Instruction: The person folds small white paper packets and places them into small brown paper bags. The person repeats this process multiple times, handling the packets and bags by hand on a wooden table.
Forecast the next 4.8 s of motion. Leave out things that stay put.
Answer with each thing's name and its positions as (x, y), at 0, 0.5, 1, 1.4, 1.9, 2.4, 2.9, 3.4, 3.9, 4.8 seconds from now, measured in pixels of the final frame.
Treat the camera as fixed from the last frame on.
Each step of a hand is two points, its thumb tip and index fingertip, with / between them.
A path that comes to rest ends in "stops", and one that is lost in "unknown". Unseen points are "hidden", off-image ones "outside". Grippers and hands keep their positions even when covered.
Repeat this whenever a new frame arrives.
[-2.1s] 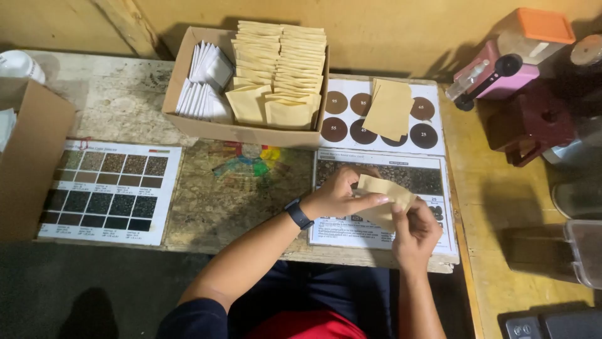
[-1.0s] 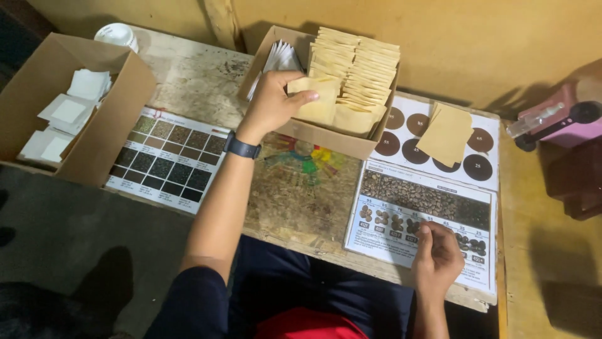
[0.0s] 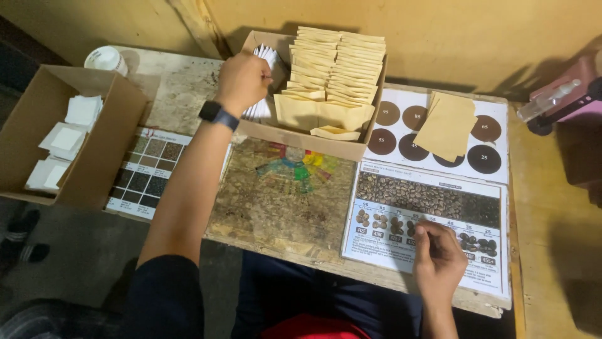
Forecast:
white paper packet: hidden hidden hidden hidden (278, 57) (308, 87) (441, 204) (428, 210) (426, 216) (427, 219)
left hand: (267, 78)/(267, 82) (268, 74)/(268, 68) (270, 69)/(274, 72) (273, 67)/(282, 50) (277, 64)/(277, 59) (307, 83)/(304, 70) (426, 208)/(434, 181) (418, 207)/(422, 194) (415, 202)/(419, 202) (418, 208)/(420, 204)
right hand: (420, 231)/(417, 228) (419, 230)/(416, 228) (418, 231)/(415, 228) (417, 230)/(413, 229) (417, 230)/(414, 228) (420, 231)/(418, 226) (461, 220)/(465, 213) (448, 220)/(447, 217) (438, 225)/(435, 220) (397, 222)/(401, 219)

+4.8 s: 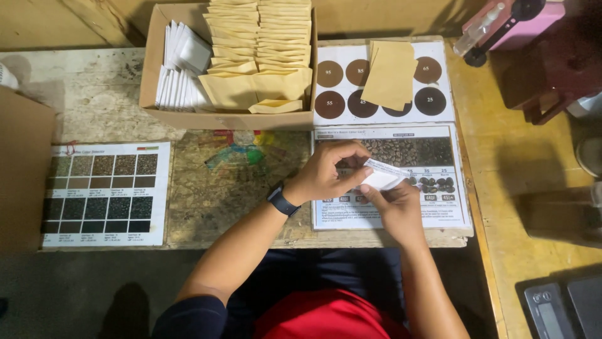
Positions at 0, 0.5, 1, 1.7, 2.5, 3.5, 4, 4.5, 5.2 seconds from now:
white paper packet: (382, 176) (388, 174) (371, 172) (388, 169) (391, 168) (392, 164) (388, 179) (384, 163) (387, 165)
left hand: (370, 169)/(372, 164) (369, 166)/(372, 166) (368, 162)/(373, 162) (370, 166)/(375, 158) (369, 176)/(367, 174) (372, 176)/(366, 175) (376, 173)/(379, 169) (369, 161)/(364, 166) (362, 159)/(363, 153)
right hand: (356, 186)/(359, 182) (358, 180)/(361, 171) (361, 181)/(366, 179) (378, 175)/(379, 167) (377, 178)/(383, 176) (381, 179)/(385, 170) (390, 179)/(393, 168) (390, 178)/(389, 174) (400, 179)/(398, 179)

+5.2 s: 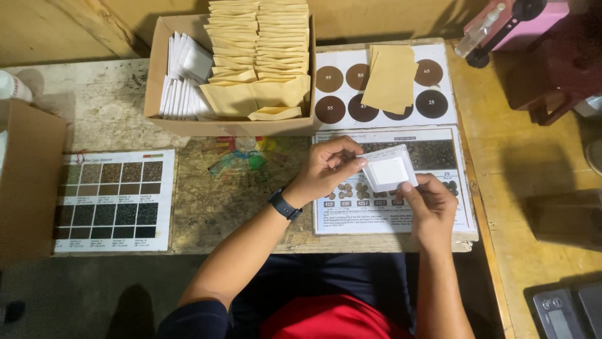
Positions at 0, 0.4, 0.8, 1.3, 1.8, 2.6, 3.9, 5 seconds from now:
white paper packet: (388, 169) (393, 169) (380, 170) (387, 167) (412, 161) (391, 182) (385, 174) (388, 176)
left hand: (363, 163)/(364, 158) (374, 170)/(372, 165) (372, 167)/(368, 170) (380, 178)/(377, 170) (380, 182)/(380, 171) (373, 177)/(374, 168) (373, 169)/(377, 167) (374, 174)/(374, 163)
right hand: (403, 183)/(401, 182) (423, 171)/(417, 167) (389, 182)/(388, 181) (399, 176)/(395, 171) (420, 173)/(419, 169) (380, 196)/(382, 188) (379, 176)/(382, 168) (382, 180)/(390, 171)

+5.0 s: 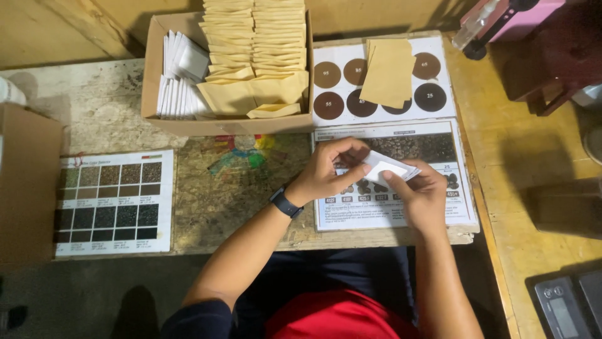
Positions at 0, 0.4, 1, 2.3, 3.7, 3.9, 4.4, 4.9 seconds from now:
white paper packet: (388, 169) (409, 163) (388, 170) (395, 166) (405, 169) stops
brown paper bag: (388, 73) (388, 73) (388, 73) (388, 73) (391, 69) (381, 97) (356, 190) (370, 194)
left hand: (374, 168)/(374, 157) (370, 162)/(370, 145) (376, 176)/(380, 156) (372, 163)/(375, 162) (361, 150)/(365, 139) (363, 150)/(355, 110) (367, 203)/(370, 162) (365, 204)/(388, 164)
right hand: (382, 174)/(389, 165) (411, 168)/(415, 162) (396, 178)/(395, 171) (380, 168)/(376, 162) (400, 94)/(401, 98) (386, 114)/(385, 116) (366, 196)/(363, 200) (388, 198)/(375, 189)

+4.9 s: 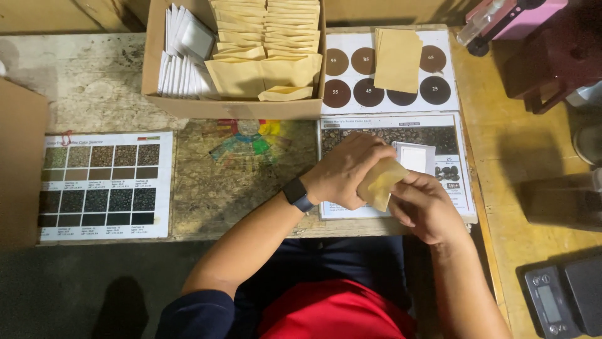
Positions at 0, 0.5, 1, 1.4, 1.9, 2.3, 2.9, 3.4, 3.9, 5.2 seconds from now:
white paper packet: (414, 160) (414, 160) (414, 160) (414, 160) (413, 160) (415, 164) (418, 163) (405, 181) (400, 188) (402, 188)
brown paper bag: (380, 182) (384, 173) (387, 179) (386, 173) (376, 161) (374, 159) (374, 159) (376, 162) stops
left hand: (370, 194)/(398, 153) (363, 186)/(397, 143) (359, 189)/(397, 153) (359, 192)/(396, 150) (360, 177)/(383, 139) (355, 176)/(381, 136) (355, 177)/(377, 138) (355, 178)/(379, 141) (354, 177)/(377, 142) (354, 168)/(378, 143)
right hand: (394, 188)/(381, 178) (403, 183)/(407, 182) (403, 191)/(402, 218) (364, 189)/(392, 200) (402, 179)/(418, 148) (412, 187)/(422, 146) (417, 162)/(441, 153) (394, 173)/(400, 154) (397, 162)/(398, 158) (394, 165)/(400, 159)

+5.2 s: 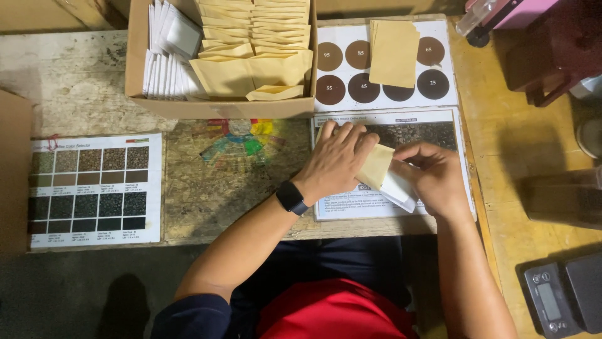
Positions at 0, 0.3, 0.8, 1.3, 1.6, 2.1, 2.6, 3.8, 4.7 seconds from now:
white paper packet: (399, 187) (399, 181) (406, 178) (418, 171) (356, 185) (354, 176) (356, 180) hidden hidden
brown paper bag: (373, 165) (370, 164) (373, 169) (378, 127) (343, 130) (339, 130) (354, 135) (405, 168) (402, 157)
left hand: (349, 167)/(374, 142) (346, 173)/(372, 138) (356, 186)/(381, 144) (393, 182)/(358, 94) (354, 141)/(373, 125) (352, 138)/(362, 137) (373, 145)/(377, 151) (383, 160)/(385, 139) (385, 174)/(382, 175)
right hand: (391, 164)/(396, 157) (401, 164)/(407, 139) (391, 165)/(407, 143) (412, 167)/(409, 157) (364, 173)/(362, 176) (374, 178)/(367, 157) (372, 168)/(362, 157) (414, 172)/(409, 167) (406, 163)/(404, 159)

